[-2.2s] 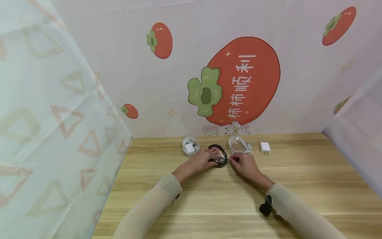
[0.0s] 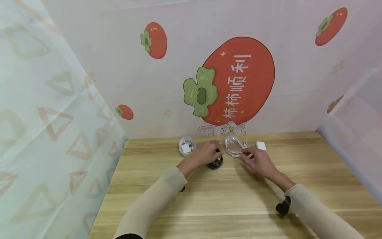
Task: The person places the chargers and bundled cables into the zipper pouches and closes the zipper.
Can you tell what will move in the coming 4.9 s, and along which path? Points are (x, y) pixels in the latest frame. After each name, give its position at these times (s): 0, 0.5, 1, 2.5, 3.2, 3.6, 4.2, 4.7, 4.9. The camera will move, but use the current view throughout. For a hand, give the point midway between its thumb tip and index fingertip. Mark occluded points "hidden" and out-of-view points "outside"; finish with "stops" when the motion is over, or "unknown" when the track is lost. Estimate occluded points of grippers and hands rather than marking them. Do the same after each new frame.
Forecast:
left hand: (223, 151) (232, 148) (235, 149) (236, 158) (244, 149) (243, 148) (239, 146) stops
right hand: (242, 156) (247, 149) (247, 148) (244, 151) (247, 150) (247, 150) (247, 149) (246, 148) (244, 148)

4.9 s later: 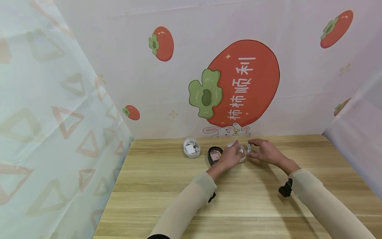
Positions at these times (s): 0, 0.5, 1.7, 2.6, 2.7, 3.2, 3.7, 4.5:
bundled white cable: (249, 149) (244, 150) (240, 152) (240, 153) (239, 153) (236, 152) (233, 151) (230, 152)
left hand: (241, 145) (239, 144) (236, 146) (235, 148) (235, 148) (234, 149) (232, 148) (228, 149)
right hand: (248, 150) (242, 151) (240, 155) (239, 154) (238, 153) (234, 153) stops

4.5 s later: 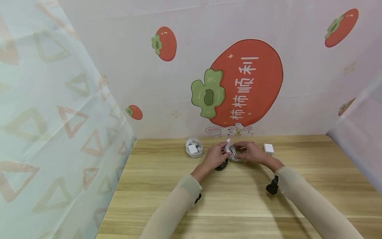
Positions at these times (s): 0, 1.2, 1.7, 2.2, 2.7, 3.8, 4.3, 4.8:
right hand: (234, 152) (238, 150) (246, 148) (256, 147) (263, 147) (267, 149) stops

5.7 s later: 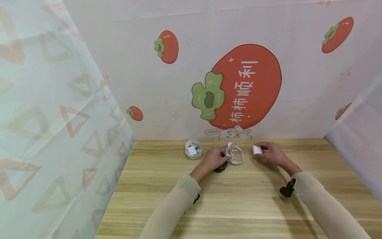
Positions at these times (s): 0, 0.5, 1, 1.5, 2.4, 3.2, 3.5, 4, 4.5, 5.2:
white charger: (257, 149) (252, 150) (248, 150) (243, 150) (238, 153) stops
right hand: (255, 152) (250, 152) (246, 152) (241, 152) (235, 155) (240, 151) (243, 148) (241, 149) stops

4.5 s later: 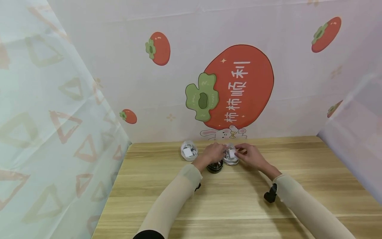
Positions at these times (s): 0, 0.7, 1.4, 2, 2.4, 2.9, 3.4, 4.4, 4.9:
left hand: (228, 152) (229, 154) (232, 159) (233, 162) (235, 158) stops
right hand: (235, 152) (237, 151) (237, 148) (237, 147) (242, 145) (248, 150) (247, 157) (242, 165) (242, 164)

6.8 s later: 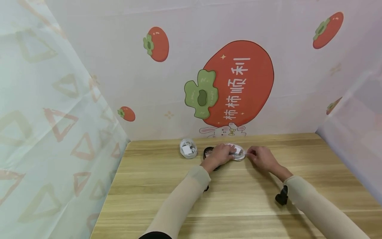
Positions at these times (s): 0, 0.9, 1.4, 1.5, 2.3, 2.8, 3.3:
right hand: (248, 156) (247, 159) (240, 162) (240, 162) (242, 158) (242, 154) (241, 148)

